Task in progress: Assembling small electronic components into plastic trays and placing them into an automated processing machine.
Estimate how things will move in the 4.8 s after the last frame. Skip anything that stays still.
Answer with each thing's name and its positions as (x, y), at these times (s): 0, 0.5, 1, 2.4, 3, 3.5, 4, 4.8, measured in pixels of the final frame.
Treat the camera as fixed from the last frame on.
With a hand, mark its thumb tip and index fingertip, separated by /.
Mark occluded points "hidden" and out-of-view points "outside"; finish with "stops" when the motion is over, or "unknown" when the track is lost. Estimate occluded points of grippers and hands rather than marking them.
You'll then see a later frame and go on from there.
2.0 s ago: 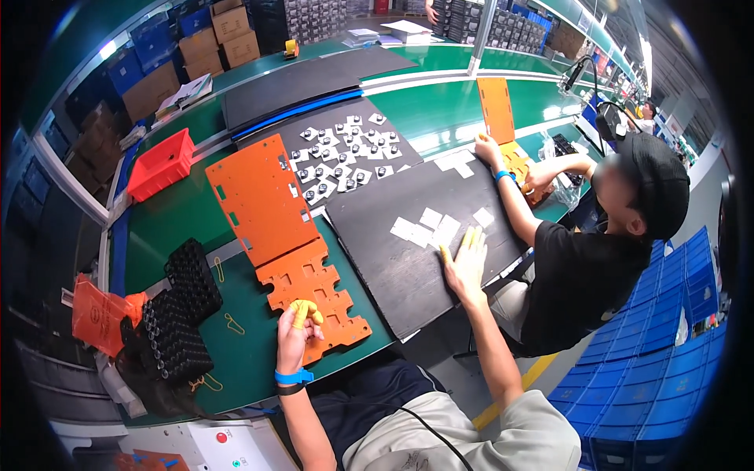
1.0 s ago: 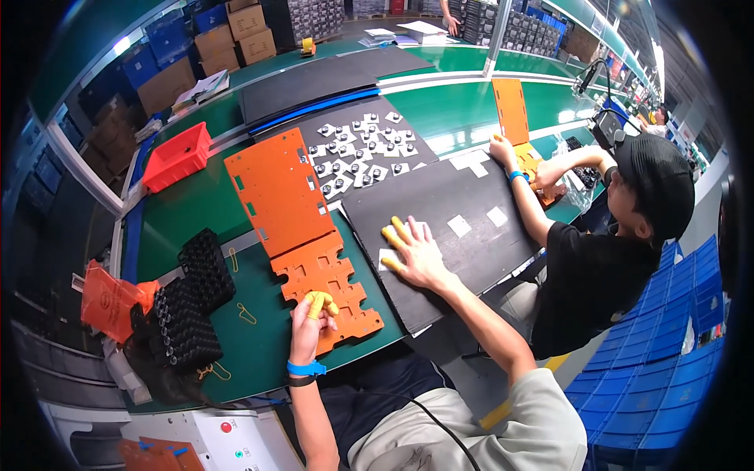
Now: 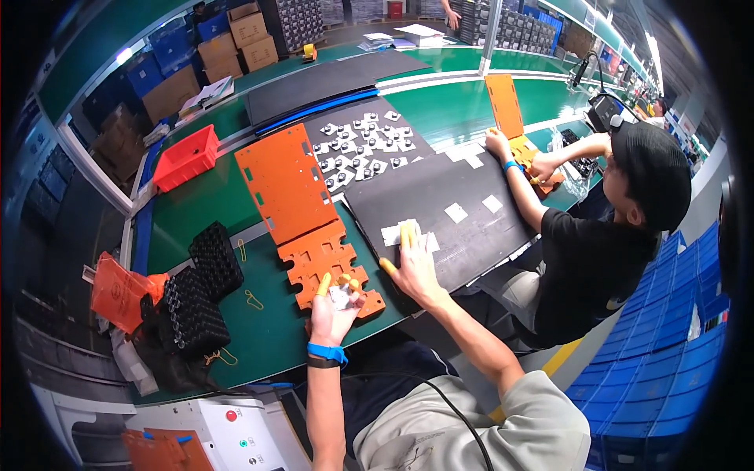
stack of white square plates: (341, 297) (342, 290) (346, 284) (364, 283) (359, 288) (363, 292) (329, 320) (276, 365)
white square plate: (456, 212) (456, 212) (456, 212) (456, 212) (456, 212) (449, 217) (443, 221) hidden
left hand: (324, 273)/(345, 275) (329, 271)/(348, 271) (331, 267)/(348, 264) (349, 265)/(368, 257) (352, 270)/(364, 262) (352, 271)/(365, 264) (326, 308)/(330, 298) (252, 360)/(267, 345)
right hand: (385, 256)/(397, 231) (384, 271)/(385, 249) (381, 262)/(395, 232) (402, 263)/(422, 233) (416, 270)/(413, 261) (430, 217)/(448, 200) (443, 222)/(447, 206) (236, 345)/(233, 346)

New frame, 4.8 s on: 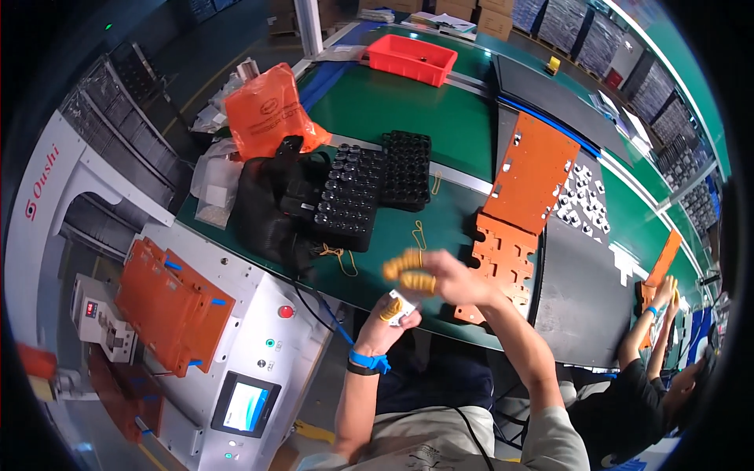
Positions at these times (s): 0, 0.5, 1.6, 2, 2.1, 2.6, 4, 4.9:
stack of white square plates: (397, 310) (361, 306) (398, 346) (408, 350) (410, 347) (427, 338) (449, 324) (378, 322)
white square plate: hidden hidden (417, 340) (432, 345) (435, 344) (447, 338) (521, 253) (529, 256)
small black round lens: hidden hidden (426, 332) (440, 337) (442, 334) (451, 328) hidden hidden
left hand: (393, 295)/(414, 290) (377, 310)/(370, 285) (434, 358)/(402, 316) (448, 362)/(418, 317) (449, 362)/(419, 316) (459, 350)/(438, 314) (444, 309)/(460, 297) (378, 313)/(389, 293)
right hand: (402, 272)/(390, 269) (347, 180)/(360, 173) (435, 344)/(434, 316) (445, 350)/(443, 325) (445, 347)/(445, 323) (456, 340)/(456, 318) (528, 253)/(530, 259) (349, 169)/(366, 169)

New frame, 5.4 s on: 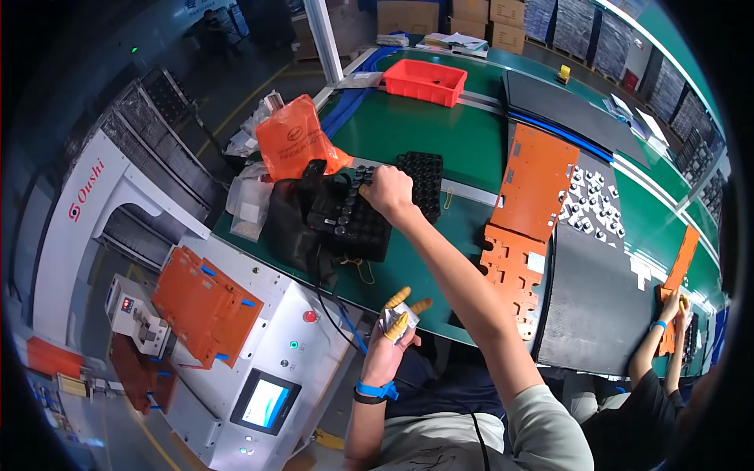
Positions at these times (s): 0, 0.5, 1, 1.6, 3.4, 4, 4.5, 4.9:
stack of white square plates: (398, 320) (391, 324) (418, 343) (423, 338) (420, 316) (368, 329) (360, 330) (364, 321)
white square plate: hidden (404, 315) (441, 332) (442, 331) (530, 288) stops
small black round lens: hidden (424, 308) (452, 332) (451, 336) hidden hidden hidden hidden
left hand: (401, 313)/(409, 293) (405, 331)/(391, 289) (463, 351)/(430, 307) (456, 349)/(439, 306) (420, 295)/(437, 292) (354, 315)/(377, 305) (360, 319)/(370, 303) (362, 321)/(375, 293)
right hand: (365, 189)/(381, 187) (430, 315)/(423, 298) (460, 343)/(451, 320) (463, 347)/(456, 330) (543, 294)/(554, 293) (370, 185)/(382, 178) (369, 177)/(378, 173) (373, 255)/(379, 242)

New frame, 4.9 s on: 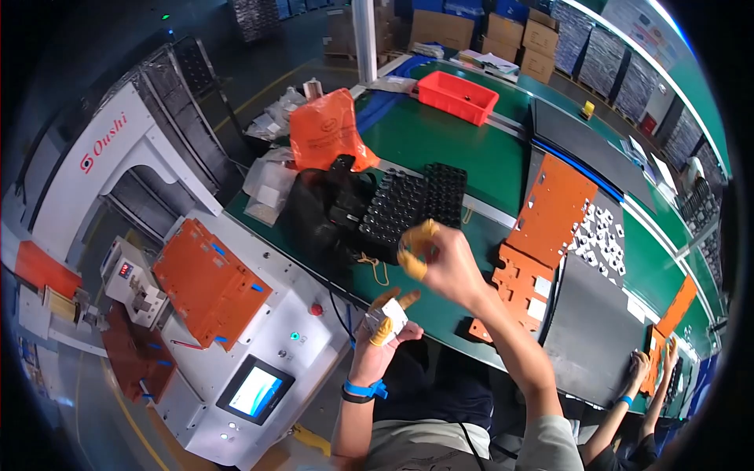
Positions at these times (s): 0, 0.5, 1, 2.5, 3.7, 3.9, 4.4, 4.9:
stack of white square plates: (383, 320) (413, 334) (415, 346) (469, 334) (478, 262) (432, 298) (387, 334) (384, 323)
white square plate: (395, 314) (429, 327) (440, 331) (490, 328) (508, 267) stops
small black round lens: (406, 250) (442, 327) (451, 334) hidden hidden hidden hidden hidden
left hand: (382, 320)/(397, 294) (424, 343)/(430, 299) (453, 351)/(432, 308) (483, 331)/(484, 315) (490, 262)/(479, 261) (438, 280)/(447, 281) (375, 321)/(402, 311) (374, 321)/(393, 298)
right hand: (405, 256)/(412, 244) (453, 333)/(445, 315) (464, 345)/(459, 324) (491, 336)/(495, 319) (489, 330)/(490, 314) (466, 290)/(467, 282) (407, 183)/(413, 171) (410, 190)/(416, 178)

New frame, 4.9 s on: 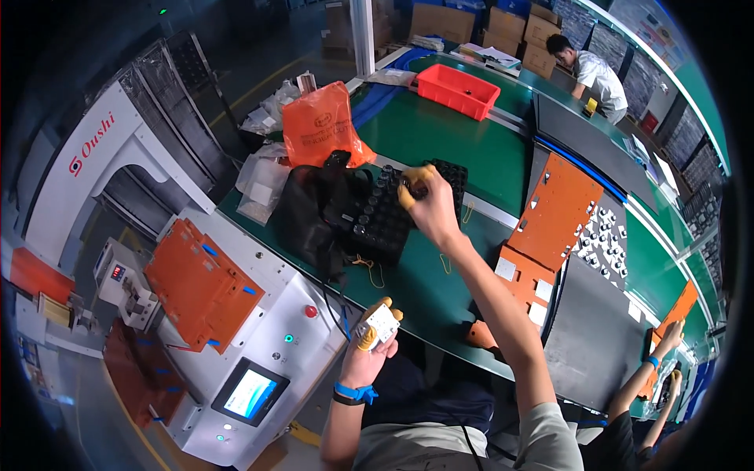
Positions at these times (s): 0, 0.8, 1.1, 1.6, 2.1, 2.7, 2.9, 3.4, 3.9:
stack of white square plates: (375, 330) (397, 357) (401, 362) (443, 342) (486, 351) (476, 341) hidden hidden hidden
white square plate: (382, 323) (443, 343) (451, 348) (510, 347) (543, 370) (532, 363) (531, 373) (514, 358) (497, 292)
small black round lens: (405, 183) (437, 340) (442, 345) (480, 345) (515, 361) (511, 355) hidden hidden hidden
left hand: (365, 329)/(384, 303) (439, 353)/(417, 315) (444, 358)/(424, 322) (470, 359)/(453, 310) (505, 364)/(501, 325) (486, 340)/(492, 323) (485, 333)/(501, 333) (485, 358)/(481, 343) (477, 287)/(466, 286)
right hand: (401, 191)/(407, 179) (452, 351)/(443, 328) (457, 357)/(452, 335) (479, 356)/(478, 336) (512, 369)/(513, 353) (504, 370)/(519, 346) (499, 368)/(523, 348) (485, 366)/(498, 356) (499, 357)/(511, 340)

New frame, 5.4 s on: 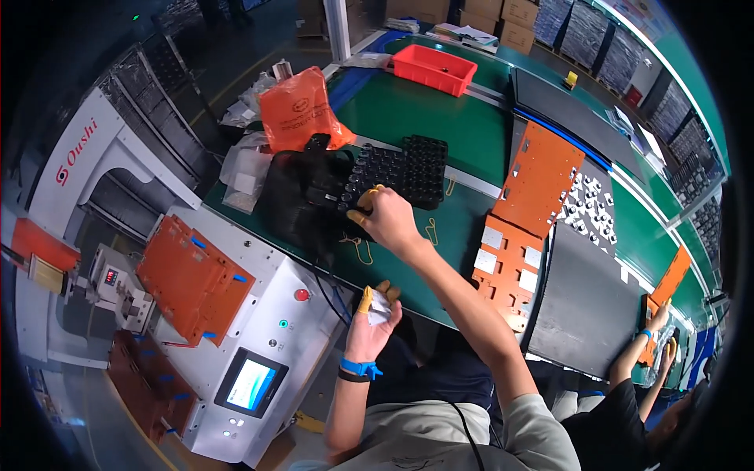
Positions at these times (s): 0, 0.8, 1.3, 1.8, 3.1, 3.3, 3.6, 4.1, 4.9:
stack of white square plates: (377, 309) (369, 307) (378, 331) (390, 330) (391, 342) (390, 342) (387, 338) (397, 318) hidden
white square plate: hidden (378, 299) (401, 320) (410, 327) (412, 320) (413, 320) (405, 313) (413, 311) (475, 301)
small black round lens: hidden (389, 290) (410, 312) (417, 324) (418, 313) (418, 313) (413, 313) (416, 305) hidden
left hand: (364, 291)/(384, 285) (375, 312)/(379, 274) (424, 330)/(393, 293) (432, 346)/(406, 304) (426, 325)/(404, 306) (427, 323)/(405, 305) (423, 321)/(399, 302) (433, 317)/(407, 289) (467, 299)/(461, 288)
right hand: (353, 215)/(365, 206) (396, 297)/(388, 279) (418, 323)/(412, 297) (425, 337)/(429, 314) (426, 318)/(424, 311) (425, 317)/(423, 310) (419, 324)/(424, 311) (423, 348)/(432, 304) (481, 311)/(485, 296)

